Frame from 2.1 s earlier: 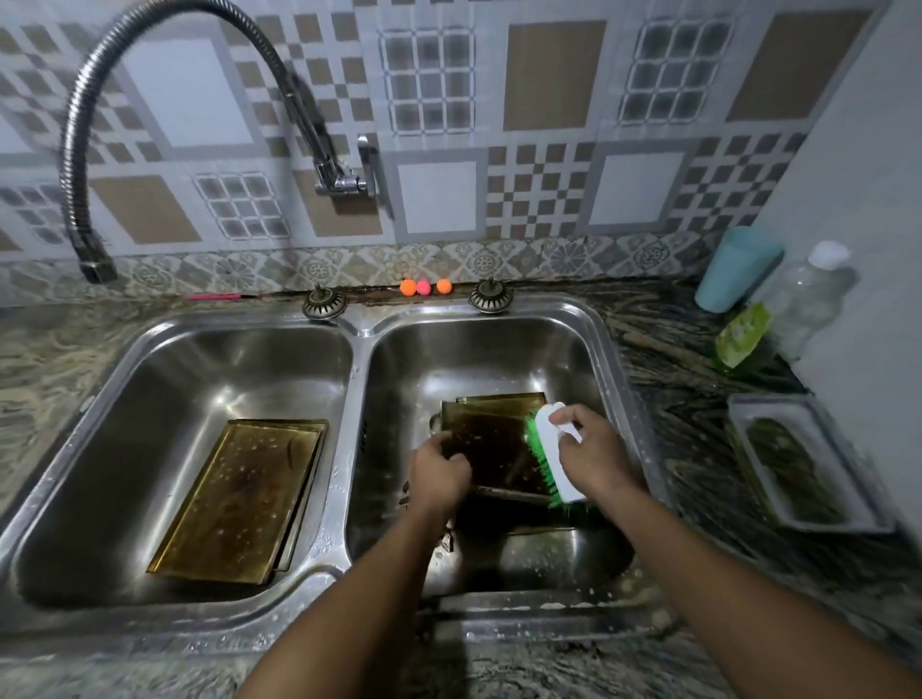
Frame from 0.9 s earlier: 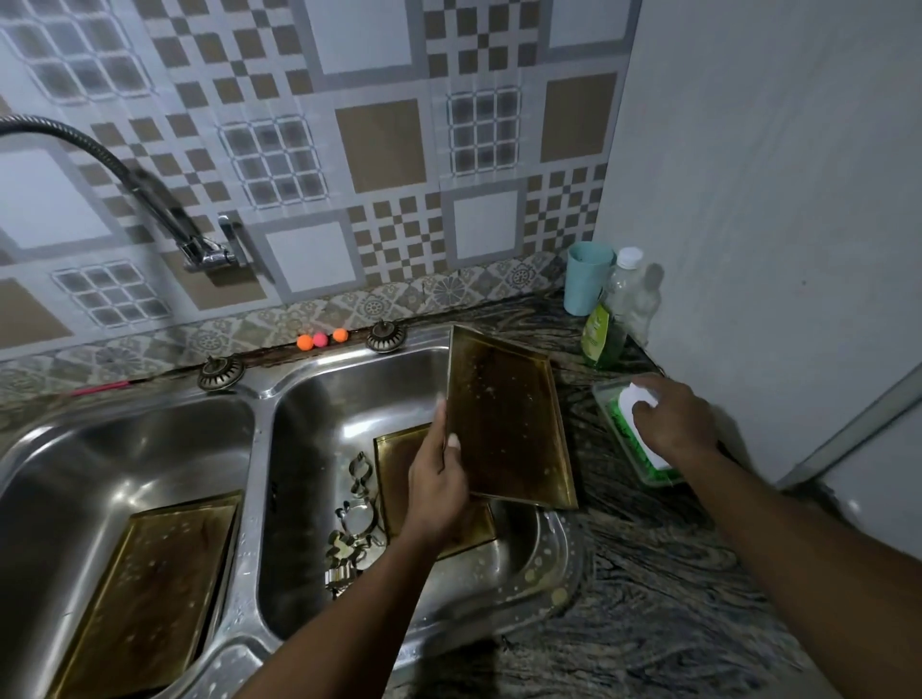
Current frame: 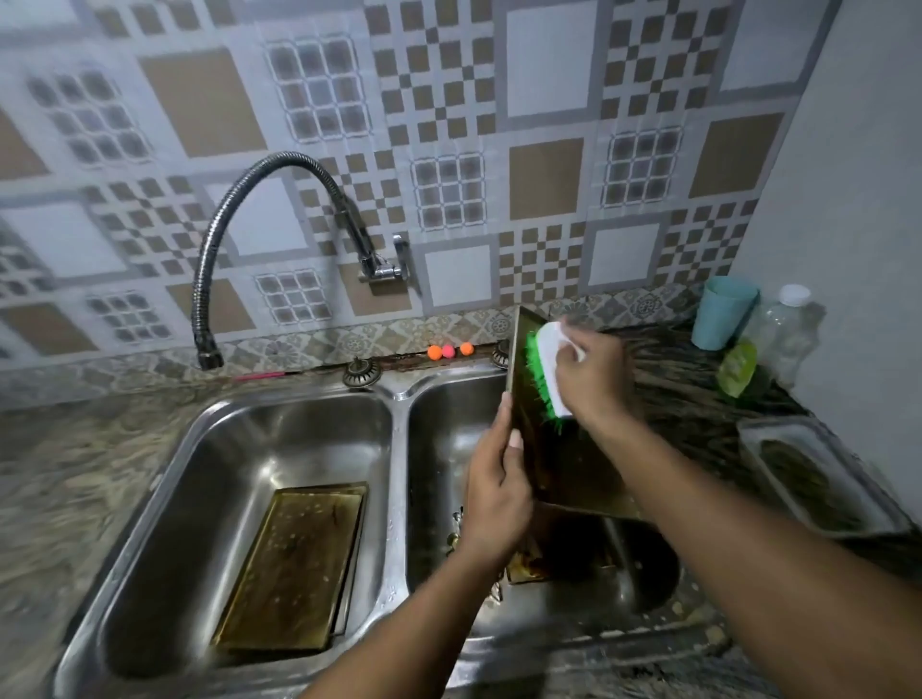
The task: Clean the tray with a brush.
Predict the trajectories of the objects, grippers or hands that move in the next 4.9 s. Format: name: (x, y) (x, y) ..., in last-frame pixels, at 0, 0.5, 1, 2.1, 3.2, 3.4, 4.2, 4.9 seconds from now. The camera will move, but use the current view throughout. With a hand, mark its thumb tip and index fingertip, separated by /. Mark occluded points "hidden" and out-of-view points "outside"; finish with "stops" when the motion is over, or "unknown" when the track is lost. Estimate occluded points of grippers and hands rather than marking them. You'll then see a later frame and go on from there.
white scrub brush with green bristles: (547, 370) (494, 460) (474, 481) (559, 544) (745, 443) (809, 454) (778, 426) (523, 440)
stained golden metal tray: (565, 440) (465, 427) (422, 446) (503, 452) (600, 473) (628, 478) (604, 480) (496, 486)
left hand: (510, 435)/(502, 395) (425, 444)/(421, 407) (376, 456)/(378, 419) (439, 477)/(444, 447) (597, 443)/(591, 388) (620, 444)/(616, 390) (582, 438)/(574, 393) (459, 431)/(452, 391)
right hand: (567, 341)/(568, 318) (509, 422)/(509, 404) (483, 444)/(486, 422) (554, 442)/(545, 454) (751, 417)/(739, 392) (807, 428)/(798, 405) (793, 399)/(787, 383) (537, 410)/(533, 396)

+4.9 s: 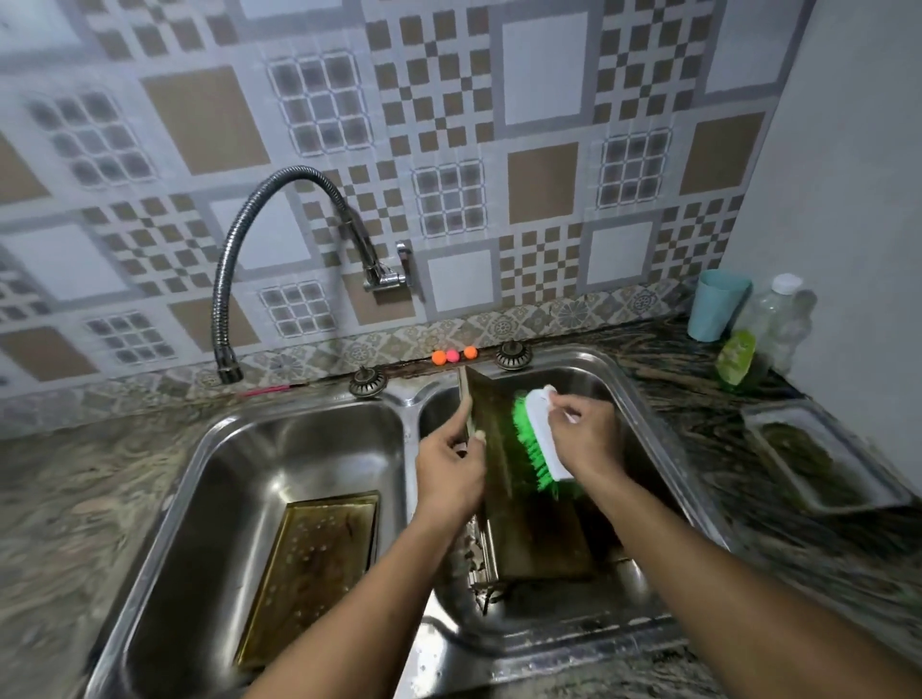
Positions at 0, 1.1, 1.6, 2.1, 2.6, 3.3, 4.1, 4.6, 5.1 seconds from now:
white scrub brush with green bristles: (540, 437) (574, 538) (530, 423) (503, 403) (357, 480) (344, 524) (587, 517) (602, 523) (608, 484)
stained golden metal tray: (519, 483) (492, 483) (491, 426) (437, 428) (304, 532) (316, 577) (305, 575) stops
stained golden metal tray with burnt patches: (550, 517) (550, 517) (550, 517) (550, 517) (550, 517) (550, 517) (550, 517) (552, 499) (546, 485)
left hand: (479, 431)/(469, 392) (447, 445)/(440, 419) (489, 411)/(473, 389) (391, 444)/(377, 426) (216, 551)/(229, 526) (264, 578)/(263, 546) (518, 531)/(521, 525) (533, 540)/(539, 537) (509, 489)/(502, 468)
right hand: (552, 406)/(547, 393) (575, 504)/(567, 488) (514, 490)/(511, 449) (480, 427)/(469, 425) (341, 493)/(341, 484) (336, 532)/(335, 525) (587, 497)/(574, 491) (597, 506)/(587, 500) (614, 470)/(599, 448)

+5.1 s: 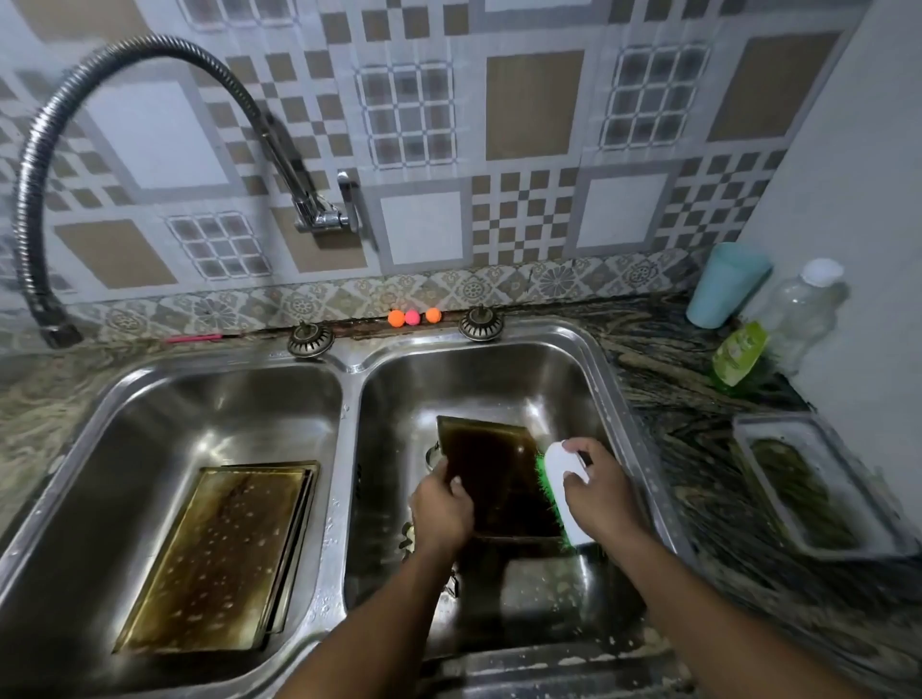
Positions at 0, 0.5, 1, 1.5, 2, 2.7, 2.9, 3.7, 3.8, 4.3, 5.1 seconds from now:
white scrub brush with green bristles: (565, 491) (590, 447) (714, 455) (812, 484) (799, 454) (463, 348) (422, 395) (363, 484) (306, 474) (436, 456) (406, 448)
stained golden metal tray with burnt patches: (497, 480) (500, 456) (581, 428) (637, 434) (609, 425) (452, 439) (389, 429) (293, 440) (290, 414) (340, 433) (383, 460)
left hand: (454, 482)/(451, 455) (483, 459)/(498, 402) (542, 423)/(542, 360) (581, 421)/(582, 372) (546, 417)/(547, 369) (376, 434)/(376, 371) (321, 434)/(321, 376) (238, 442)/(239, 399) (241, 437)/(244, 394) (241, 439)/(242, 401) (382, 418)/(375, 399)
right hand: (574, 476)/(560, 449) (599, 428)/(583, 392) (733, 421)/(722, 391) (818, 456)/(803, 424) (814, 424)/(802, 397) (483, 317)/(485, 293) (434, 361)/(436, 336) (375, 455)/(382, 429) (320, 458)/(325, 428) (443, 429)/(441, 422) (367, 511)/(383, 470)

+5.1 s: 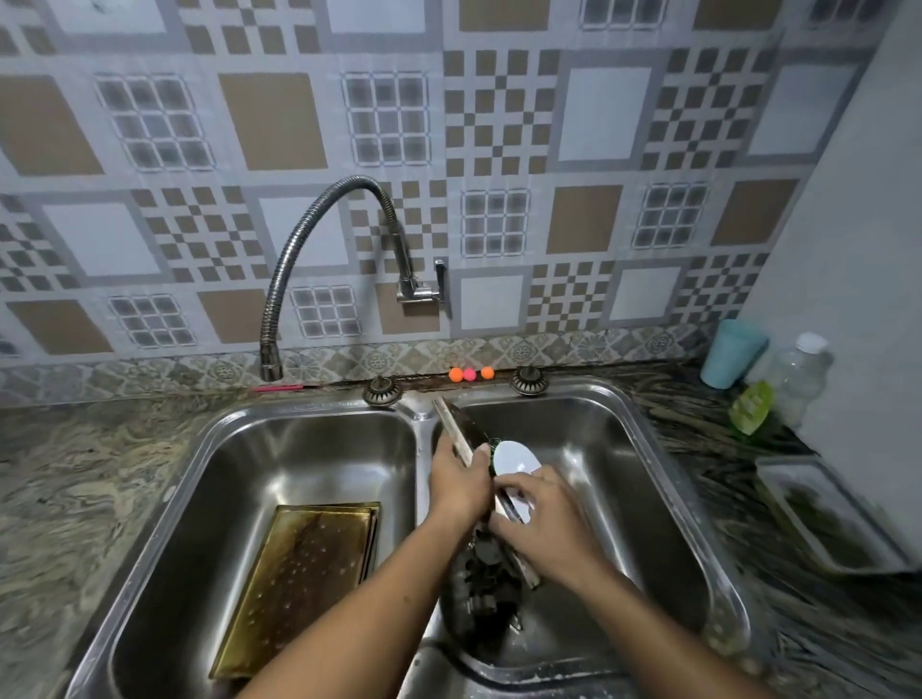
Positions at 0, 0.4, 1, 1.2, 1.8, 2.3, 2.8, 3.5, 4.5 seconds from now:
white scrub brush with green bristles: (514, 468) (693, 472) (813, 493) (813, 495) (567, 426) (476, 468) (457, 517) (576, 483) (520, 439)
stained golden metal tray with burnt patches: (487, 483) (579, 506) (637, 509) (640, 509) (590, 524) (483, 529) (442, 495) (495, 489) (435, 460)
left hand: (484, 448)/(474, 434) (568, 451)/(553, 398) (635, 456)/(623, 408) (633, 452)/(622, 407) (539, 428)/(526, 393) (438, 436)/(434, 407) (407, 438)/(404, 414) (441, 436)/(432, 409) (389, 451)/(382, 432)
right hand: (490, 517)/(492, 488) (701, 453)/(702, 433) (819, 489)/(808, 465) (822, 488)/(816, 468) (589, 406)/(584, 384) (499, 445)/(496, 425) (478, 493)/(480, 475) (581, 486)/(570, 455) (494, 452)/(490, 437)

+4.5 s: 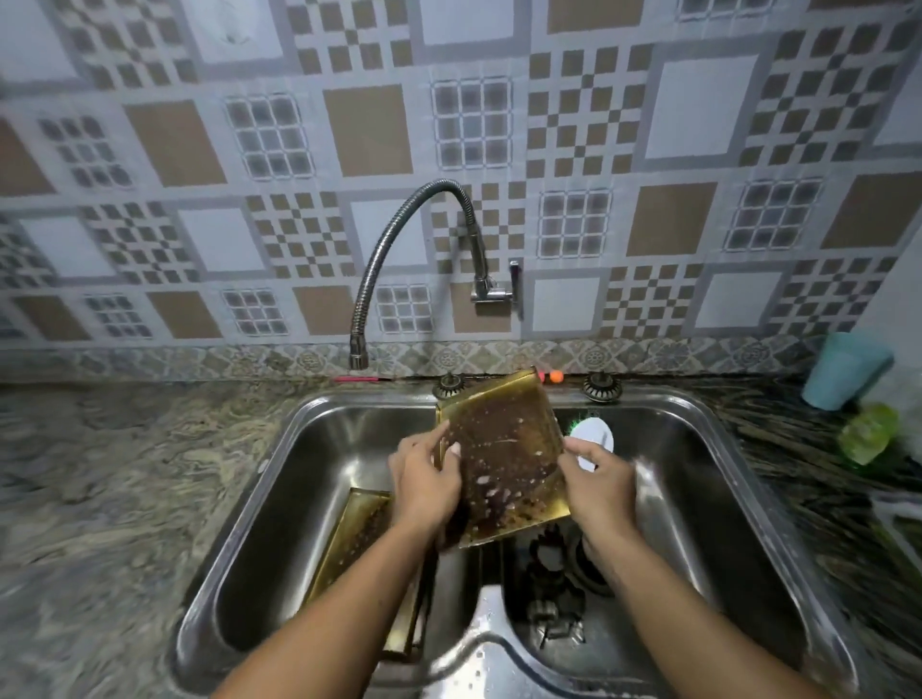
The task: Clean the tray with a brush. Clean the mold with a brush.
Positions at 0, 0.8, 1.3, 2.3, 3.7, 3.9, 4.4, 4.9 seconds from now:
white scrub brush with green bristles: (591, 444) (433, 528) (453, 515) (640, 598) outside outside (881, 482) (645, 460)
stained golden metal tray with burnt patches: (501, 458) (383, 545) (389, 559) (376, 555) stops
small flower-shaped metal mold: hidden hidden hidden (541, 579) (805, 532) (806, 531) (751, 495) (690, 469)
left hand: (457, 444)/(451, 426) (305, 538)/(316, 515) (362, 520)/(365, 497) (559, 618)/(551, 607) (802, 568)/(791, 520) (825, 570)/(789, 516) (758, 524)/(747, 480) (642, 504)/(641, 482)
right hand: (562, 455)/(559, 440) (412, 558)/(414, 541) (462, 509)/(449, 494) (636, 583)/(630, 560) outside outside (885, 444)/(886, 433) (650, 444)/(653, 428)

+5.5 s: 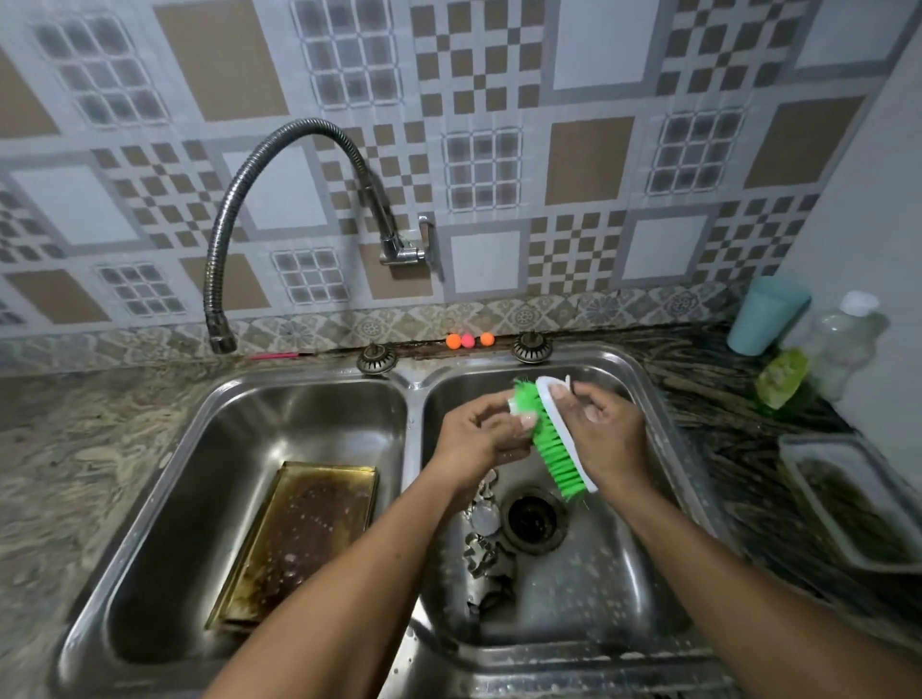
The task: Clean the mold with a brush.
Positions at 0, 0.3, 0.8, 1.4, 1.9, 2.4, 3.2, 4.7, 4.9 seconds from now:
white scrub brush with green bristles: (555, 435) (558, 443) (546, 420) (469, 432) (408, 447) (318, 472) (435, 465) (649, 487) (743, 455)
small flower-shaped metal mold: (519, 409) (530, 426) (522, 427) (448, 411) (397, 452) (299, 503) (267, 574) stops
small metal cutter mold: (487, 594) (487, 594) (487, 594) (487, 594) (487, 594) (487, 594) (487, 594) (573, 492) (613, 462)
left hand: (536, 427)/(532, 405) (540, 434)/(537, 415) (528, 436)/(528, 418) (451, 422)/(455, 405) (376, 444)/(389, 430) (298, 515)/(296, 489) (358, 494)/(357, 466) (568, 510)/(570, 507) (619, 479)/(619, 472)
right hand: (554, 395)/(552, 394) (563, 399)/(558, 410) (554, 382)/(550, 387) (476, 398)/(486, 382) (413, 408)/(429, 391) (315, 439)/(323, 416) (436, 429)/(434, 416) (641, 457)/(632, 441) (737, 423)/(732, 406)

